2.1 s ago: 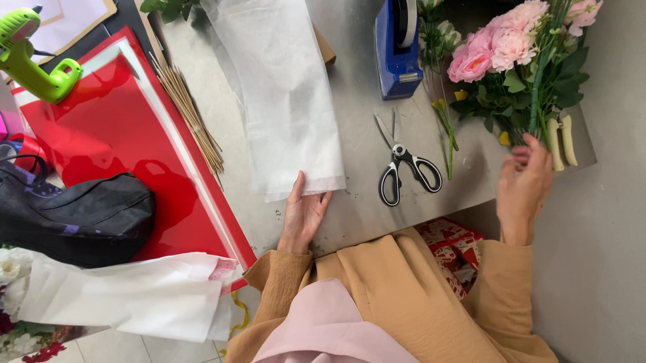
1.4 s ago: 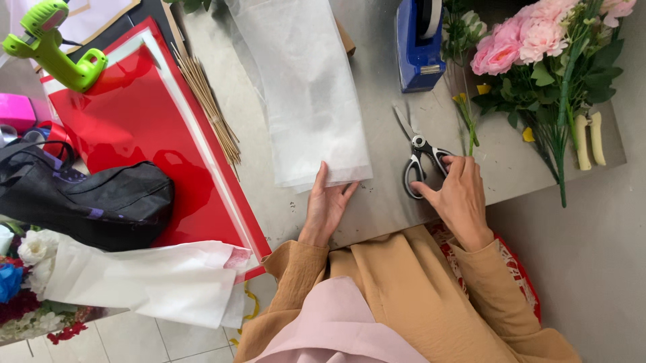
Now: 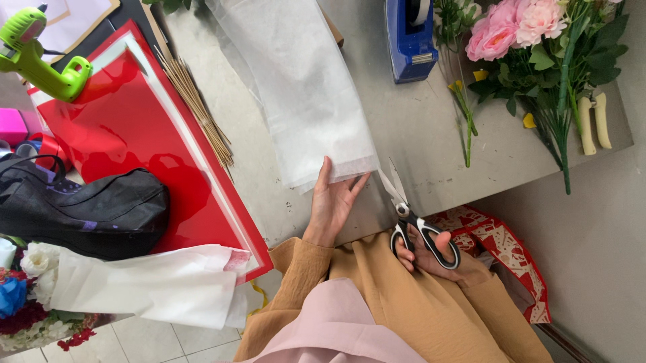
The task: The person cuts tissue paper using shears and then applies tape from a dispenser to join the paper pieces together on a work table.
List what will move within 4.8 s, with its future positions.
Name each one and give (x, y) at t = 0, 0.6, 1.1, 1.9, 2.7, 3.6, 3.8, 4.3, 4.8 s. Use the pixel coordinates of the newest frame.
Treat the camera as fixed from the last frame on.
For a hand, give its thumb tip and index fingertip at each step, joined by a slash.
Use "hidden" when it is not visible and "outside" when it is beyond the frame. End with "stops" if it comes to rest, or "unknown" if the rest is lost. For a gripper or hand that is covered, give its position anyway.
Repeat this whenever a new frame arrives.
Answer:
black and white scissors: (407, 217) (397, 204) (395, 193) (397, 192) (399, 192) (395, 184) (397, 186) (398, 187) (385, 177)
left hand: (324, 155)/(343, 150) (326, 157)/(346, 150) (341, 160)/(357, 153) (350, 164)/(355, 159) (357, 160)/(363, 161) (349, 159)/(354, 156) (351, 159)/(356, 157) (349, 161)/(356, 164) (349, 162)/(356, 166)
right hand: (442, 233)/(391, 235) (444, 214)/(382, 223) (437, 206)/(379, 212) (436, 211)/(385, 213) (435, 215)/(385, 217) (428, 204)/(384, 213) (427, 206)/(388, 216) (431, 196)/(390, 216) (412, 187)/(374, 202)

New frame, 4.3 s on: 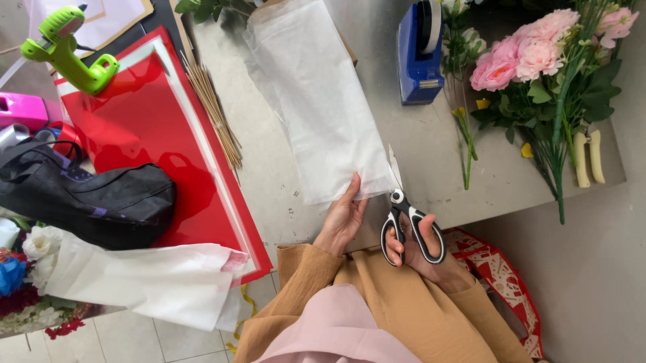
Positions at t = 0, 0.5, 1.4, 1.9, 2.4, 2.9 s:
white tissue paper: (323, 104) (322, 104) (320, 105) (325, 118) (319, 127) (323, 139)
black and white scissors: (400, 203) (388, 192) (385, 188) (377, 165) (360, 130) (361, 94)
left hand: (354, 174)/(361, 178) (355, 175)/(361, 180) (354, 184)/(361, 190) (359, 196)/(365, 198) (348, 218)/(340, 203) (342, 227)/(331, 211)
right hand: (432, 214)/(391, 231) (414, 204)/(376, 215) (408, 201)/(377, 218) (395, 175)/(370, 199) (376, 134)/(357, 159) (379, 88)/(353, 118)

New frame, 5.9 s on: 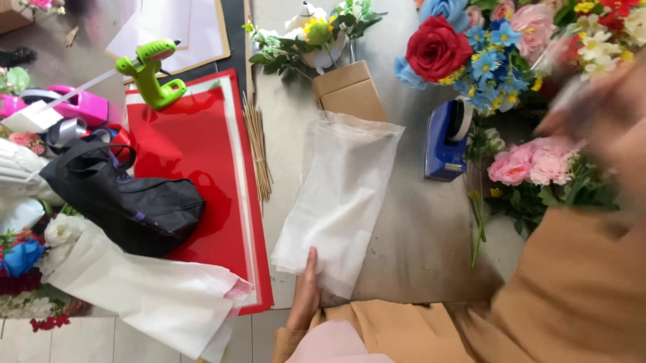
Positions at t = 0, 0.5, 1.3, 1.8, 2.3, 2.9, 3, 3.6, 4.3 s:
white tissue paper: (338, 202) (358, 177) (332, 217) (315, 228) (341, 215) (354, 227) (358, 228) (326, 239) (320, 243)
black and white scissors: (573, 106) (431, 211) (422, 192) (418, 199) stops
left hand: (312, 248)/(316, 243) (350, 204)/(366, 205) (305, 260)/(302, 254) (280, 285)/(275, 273) (276, 270)/(271, 259) (298, 252)/(290, 248) (296, 250)/(291, 248) (289, 249)/(299, 251) (272, 246)/(293, 238)
right hand: (533, 159)/(542, 140) (428, 228)/(447, 223) (425, 208)/(437, 194) (346, 182)/(367, 157) (395, 196)/(410, 197) (414, 219)/(431, 223) (416, 217)/(434, 219) (351, 241)/(354, 232) (301, 282)/(298, 269)

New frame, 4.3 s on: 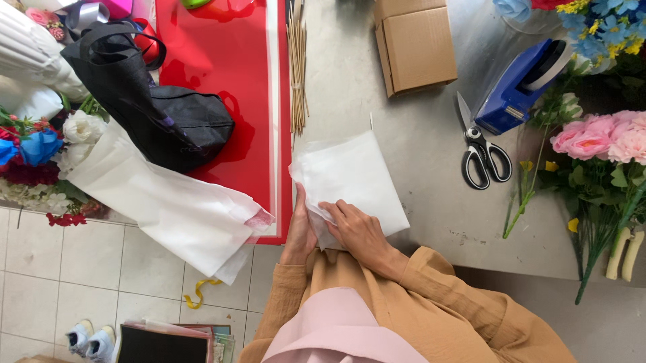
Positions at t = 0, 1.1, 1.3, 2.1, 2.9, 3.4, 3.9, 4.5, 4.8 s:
white tissue paper: (350, 185) (372, 174) (364, 171) (377, 159) (358, 147) (361, 147) (375, 150) (373, 151) (368, 154)
black and white scissors: (476, 139) (476, 139) (476, 139) (476, 139) (496, 141) (477, 179) (466, 246) (452, 210) (452, 205)
left hand: (300, 179)/(320, 176) (345, 180)/(338, 162) (344, 175)/(338, 156) (379, 206)/(382, 183) (345, 168)/(364, 165) (353, 164)/(371, 161) (374, 171)/(384, 165) (370, 171)/(381, 171) (370, 177)/(375, 176)
right hand: (326, 220)/(325, 207) (397, 185)/(407, 163) (384, 182)/(393, 157) (391, 161)/(412, 146) (473, 173)/(500, 164) (461, 207)/(459, 200) (487, 269)/(431, 276) (470, 229)/(413, 237) (471, 223)/(414, 230)

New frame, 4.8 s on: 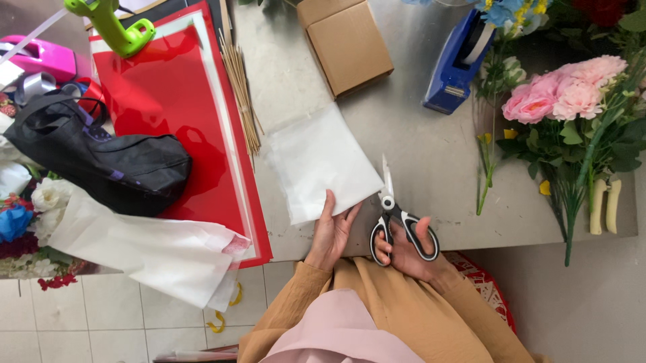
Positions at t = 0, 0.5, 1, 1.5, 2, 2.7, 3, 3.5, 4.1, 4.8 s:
white tissue paper: (323, 163) (321, 167) (325, 167) (320, 167) (318, 174) (316, 174) (314, 174) (317, 181) stops
black and white scissors: (391, 208) (390, 211) (384, 205) (375, 199) (374, 198) (370, 190) (369, 188) (368, 188) (367, 196) (360, 188)
left hand: (328, 187)/(337, 182) (326, 190)/(338, 188) (329, 187)/(338, 187) (327, 191)/(335, 186) (326, 193)/(340, 187) (326, 191)/(337, 194) (325, 192)/(338, 194) (324, 197)/(343, 205) (325, 201)/(331, 195) (322, 200)/(323, 203)
right hand: (433, 213)/(381, 230) (428, 219)/(387, 238) (421, 208)/(378, 231) (407, 203)/(371, 222) (407, 200)/(368, 219) (399, 191)/(360, 213) (394, 191)/(361, 212) (395, 191)/(359, 213) (396, 194)/(355, 219) (388, 187)/(350, 212)

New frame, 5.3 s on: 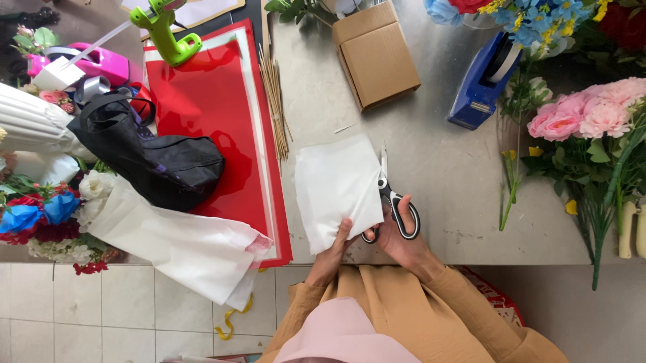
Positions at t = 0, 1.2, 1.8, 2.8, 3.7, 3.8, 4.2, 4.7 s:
white tissue paper: (339, 190) (351, 198) (368, 177) (366, 172) stops
black and white scissors: (385, 189) (483, 194) (488, 169) (478, 164) stops
left hand: (356, 198)/(350, 218) (341, 212)/(322, 216) (328, 176)/(315, 169) (299, 205)/(301, 193) (334, 194)/(334, 198) (336, 195)/(336, 199) (335, 194)/(333, 199) (342, 190)/(330, 191)
right hand: (412, 188)/(371, 205) (474, 214)/(494, 222) (476, 190)/(503, 181) (351, 201)/(347, 199) (339, 203)/(346, 199) (336, 206)/(347, 198) (348, 196)/(349, 196) (344, 198)/(346, 199)

